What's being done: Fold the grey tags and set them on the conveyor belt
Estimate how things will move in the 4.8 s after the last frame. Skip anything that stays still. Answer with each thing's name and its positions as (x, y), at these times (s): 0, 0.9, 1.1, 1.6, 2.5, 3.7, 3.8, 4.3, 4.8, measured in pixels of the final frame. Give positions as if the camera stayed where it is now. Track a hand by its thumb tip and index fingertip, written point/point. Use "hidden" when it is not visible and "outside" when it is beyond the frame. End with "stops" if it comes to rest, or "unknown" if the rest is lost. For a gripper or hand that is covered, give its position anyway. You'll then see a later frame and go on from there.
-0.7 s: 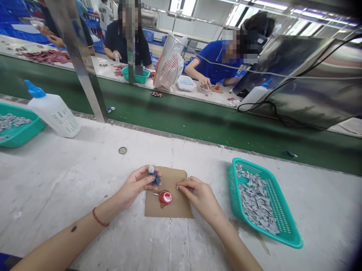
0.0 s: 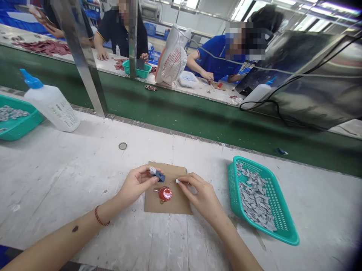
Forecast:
blue plastic part with grey tip: (158, 175) (158, 175) (159, 177) (158, 177) (166, 181) (185, 191) (180, 174) (145, 115) (134, 112)
small grey tag: (178, 181) (168, 191) (171, 182) (164, 178) (171, 180) (197, 193) (192, 172) hidden hidden
left hand: (159, 176)/(160, 173) (159, 177)/(161, 175) (160, 179)/(162, 175) (161, 180)/(162, 177) (168, 178)/(165, 180) (197, 190)/(197, 193) (192, 174)/(190, 174) (151, 115)/(149, 114) (157, 113)/(157, 112)
right hand: (181, 183)/(177, 183) (174, 194)/(167, 192) (176, 183)/(171, 182) (168, 179)/(163, 178) (174, 188)/(166, 178) (192, 201)/(190, 184) (202, 193)/(205, 168) (248, 179)/(242, 175) (249, 175)/(243, 170)

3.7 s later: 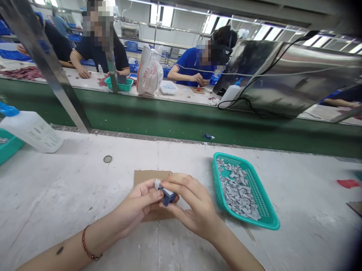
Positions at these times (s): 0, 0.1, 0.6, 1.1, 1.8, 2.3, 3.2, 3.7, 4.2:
blue plastic part with grey tip: (165, 193) (162, 178) (129, 125) (118, 124) (101, 121) stops
blue plastic part with grey tip: (209, 136) (209, 136) (209, 136) (209, 136) (199, 133) (191, 145) (132, 175) (131, 176) (130, 177)
small grey tag: (168, 192) (166, 174) hidden hidden hidden hidden hidden hidden hidden
small grey tag: hidden hidden hidden hidden (223, 166) (222, 164) (151, 199) stops
left hand: (167, 190)/(170, 192) (164, 176)/(166, 176) (132, 125)/(131, 125) (138, 122)/(138, 122) (186, 137)/(189, 136) (175, 148)/(177, 146) (145, 178)/(143, 177) stops
right hand: (164, 201)/(159, 185) (175, 192)/(174, 168) (227, 172)/(223, 169) (227, 168)/(222, 165) (226, 166)/(223, 168) (226, 168)/(221, 166) (153, 198)/(147, 198) (152, 199)/(146, 195) (152, 199)/(148, 199)

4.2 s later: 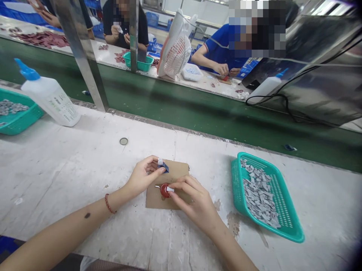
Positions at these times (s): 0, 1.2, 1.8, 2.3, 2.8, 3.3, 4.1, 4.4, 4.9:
blue plastic part with grey tip: (163, 166) (164, 169) (163, 172) (163, 172) (181, 186) (213, 204) (229, 211) (228, 211) (181, 131)
small grey tag: (170, 190) (183, 178) (171, 171) (169, 173) (182, 181) (201, 195) (208, 199) (208, 199) hidden
left hand: (165, 168)/(164, 166) (167, 171)/(167, 168) (167, 174)/(169, 172) (167, 175)/(168, 171) (180, 182)/(179, 178) (198, 194)/(201, 190) (207, 195)/(216, 203) (207, 194)/(215, 201) (176, 130)/(175, 127)
right hand: (172, 191)/(168, 189) (183, 179)/(181, 180) (172, 172)/(171, 171) (171, 174)/(169, 173) (173, 196)/(171, 173) (188, 209)/(190, 181) (205, 211)/(216, 201) (205, 213)/(219, 209) (267, 172)/(257, 173)

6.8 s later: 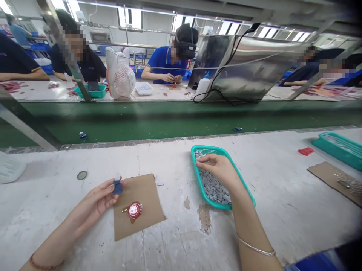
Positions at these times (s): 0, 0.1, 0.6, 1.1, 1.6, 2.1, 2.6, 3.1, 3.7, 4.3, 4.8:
blue plastic part with grey tip: (118, 185) (103, 198) (90, 229) (89, 238) (86, 238) (91, 232) (96, 234) (97, 238) (94, 233) (104, 231) (102, 230)
small grey tag: (197, 161) (196, 161) (156, 182) (129, 208) (128, 208) (124, 204) (114, 226) (115, 230) (115, 224) (120, 223) (113, 227)
left hand: (116, 187)/(120, 178) (108, 197)/(110, 187) (104, 225)/(106, 219) (108, 231)/(110, 226) (105, 233)/(107, 226) (111, 227)/(112, 219) (115, 229)/(115, 220) (115, 232)/(115, 225) (108, 222)/(116, 206) (114, 218)/(123, 214) (115, 212)/(124, 215)
right hand: (196, 163)/(198, 163) (195, 163)/(198, 163) (159, 182)/(156, 178) (129, 208)/(125, 215) (127, 208)/(125, 216) (123, 207)/(122, 208) (115, 228)/(110, 227) (116, 230)/(112, 233) (115, 239)/(105, 223) (119, 227)/(110, 218) (115, 234)/(108, 211)

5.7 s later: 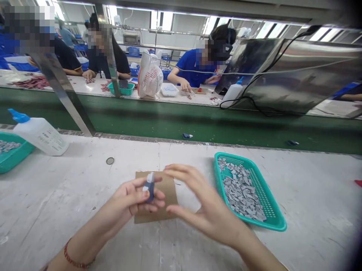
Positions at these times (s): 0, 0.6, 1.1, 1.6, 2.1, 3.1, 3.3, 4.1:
blue plastic part with grey tip: (149, 188) (149, 128) (145, 127) stops
blue plastic part with grey tip: (187, 136) (187, 136) (187, 136) (176, 136) (144, 171) (131, 175) (131, 176) (137, 181)
small grey tag: hidden hidden hidden (229, 165) (184, 179) (151, 198) (151, 195) (149, 180)
left hand: (153, 188)/(161, 180) (138, 133)/(138, 127) (169, 135)/(170, 130) (169, 138)/(171, 138) (148, 173)/(147, 172) (141, 177)/(139, 174) (141, 177)/(139, 175) (146, 185)/(147, 181)
right hand: (172, 200)/(166, 173) (226, 174)/(221, 172) (225, 174)/(218, 172) (229, 166)/(227, 167) (186, 180)/(185, 180) (154, 197)/(150, 205) (154, 195)/(151, 201) (149, 180)/(149, 179)

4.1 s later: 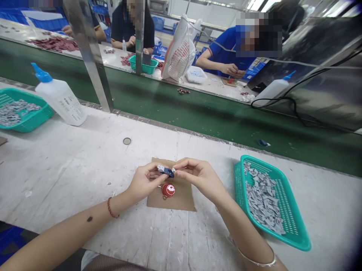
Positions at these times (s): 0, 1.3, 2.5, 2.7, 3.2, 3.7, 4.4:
blue plastic part with grey tip: (166, 171) (196, 186) (214, 153) (190, 126) (186, 114) (177, 109) (177, 109)
blue plastic part with grey tip: (264, 142) (264, 142) (264, 142) (264, 142) (264, 142) (251, 130) (257, 151)
small grey tag: (174, 171) (186, 183) hidden hidden hidden hidden hidden
small grey tag: hidden hidden hidden hidden (252, 168) (253, 173) (260, 164)
left hand: (168, 174)/(168, 171) (181, 185)/(185, 186) (174, 141)/(173, 142) (172, 127)/(169, 125) (170, 116)/(167, 113) (210, 131)/(213, 128) (189, 146)/(187, 145)
right hand: (175, 172)/(174, 170) (186, 172)/(173, 172) (259, 166)/(251, 166) (252, 172)/(248, 171) (252, 172)/(251, 173) (254, 174)/(250, 178) (260, 167)/(257, 164)

